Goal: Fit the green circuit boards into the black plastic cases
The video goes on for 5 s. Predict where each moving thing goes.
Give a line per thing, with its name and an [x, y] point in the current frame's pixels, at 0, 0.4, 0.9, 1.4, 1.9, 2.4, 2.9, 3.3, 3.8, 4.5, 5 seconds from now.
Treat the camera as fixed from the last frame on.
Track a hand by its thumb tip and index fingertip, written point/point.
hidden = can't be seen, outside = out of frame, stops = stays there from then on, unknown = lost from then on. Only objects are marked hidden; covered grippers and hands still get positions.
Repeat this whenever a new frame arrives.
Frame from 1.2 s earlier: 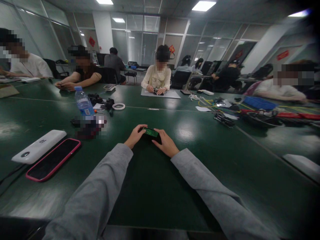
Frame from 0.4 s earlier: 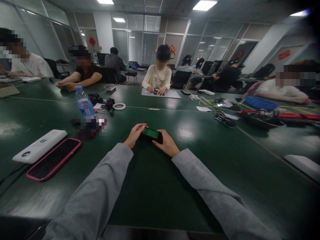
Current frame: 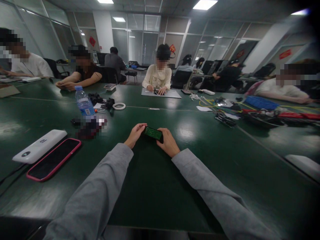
green circuit board with small display: [153, 133] [153, 133] [153, 133] [154, 134] [153, 134] [153, 134] [153, 134] [153, 134] [153, 134] [153, 134] [159, 127]
black plastic case: [154, 134] [154, 134] [154, 134] [154, 134] [154, 134] [154, 134] [154, 134] [153, 134] [153, 134] [153, 134] [160, 127]
right hand: [158, 140]/[157, 131] [158, 140]/[156, 130] [156, 141]/[155, 130] [155, 141]/[155, 130] [158, 137]/[156, 130] [159, 137]/[155, 130] [158, 137]/[155, 130] [158, 137]/[155, 131] [158, 138]/[155, 131] [159, 137]/[155, 130] [161, 132]/[164, 125]

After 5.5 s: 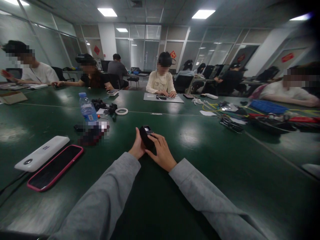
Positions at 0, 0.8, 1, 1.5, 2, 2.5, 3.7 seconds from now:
black plastic case: [147, 138] [151, 138] [158, 135] [160, 135] [162, 135] [162, 135] [247, 148]
right hand: [148, 150]/[148, 137] [152, 146]/[154, 134] [159, 145]/[162, 132] [167, 137]/[166, 130] [158, 141]/[165, 131] [157, 143]/[166, 131] [241, 144]/[262, 138]

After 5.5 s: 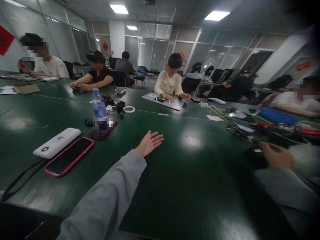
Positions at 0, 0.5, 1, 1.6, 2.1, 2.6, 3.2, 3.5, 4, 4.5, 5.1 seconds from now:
green circuit board with small display: [259, 151] [261, 153] [264, 156] [153, 144] [156, 144] [163, 139] [161, 140] stops
black plastic case: [254, 158] [254, 158] [260, 159] [155, 145] [159, 146] [167, 141] [165, 141] stops
left hand: [151, 130]/[157, 132] [151, 130]/[158, 133] [153, 131]/[159, 133] [153, 130]/[156, 131] [153, 130]/[155, 130] [156, 132]/[157, 129] stops

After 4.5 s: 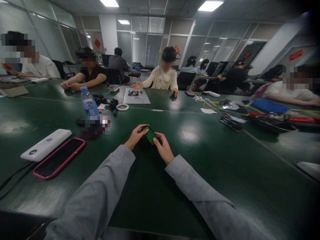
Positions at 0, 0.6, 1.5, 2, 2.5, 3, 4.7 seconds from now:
black plastic case: [152, 136] [152, 136] [149, 131] [150, 134] [152, 135] [152, 134] [159, 137]
left hand: [149, 130]/[149, 126] [148, 129]/[148, 123] [142, 123]/[152, 128] [145, 125]/[154, 128] [146, 125]/[154, 127] [145, 125]/[154, 128] [141, 124]/[149, 128]
right hand: [154, 139]/[154, 134] [152, 140]/[155, 132] [150, 143]/[153, 130] [147, 146]/[155, 128] [150, 144]/[155, 127] [152, 143]/[155, 128] [159, 140]/[161, 133]

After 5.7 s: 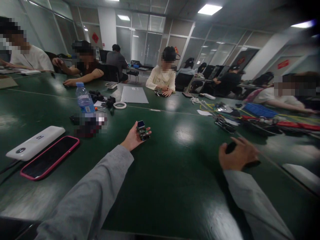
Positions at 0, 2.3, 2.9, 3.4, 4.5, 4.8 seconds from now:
green circuit board with small display: [142, 131] hidden [144, 135] [146, 137] [152, 134] [151, 135]
black plastic case: [231, 147] hidden [145, 137] [147, 139] [153, 135] [152, 136]
left hand: [137, 122]/[145, 125] [139, 123]/[147, 126] [141, 125]/[143, 123] [144, 125]/[145, 125] [148, 132]/[147, 125] [147, 132]/[146, 125]

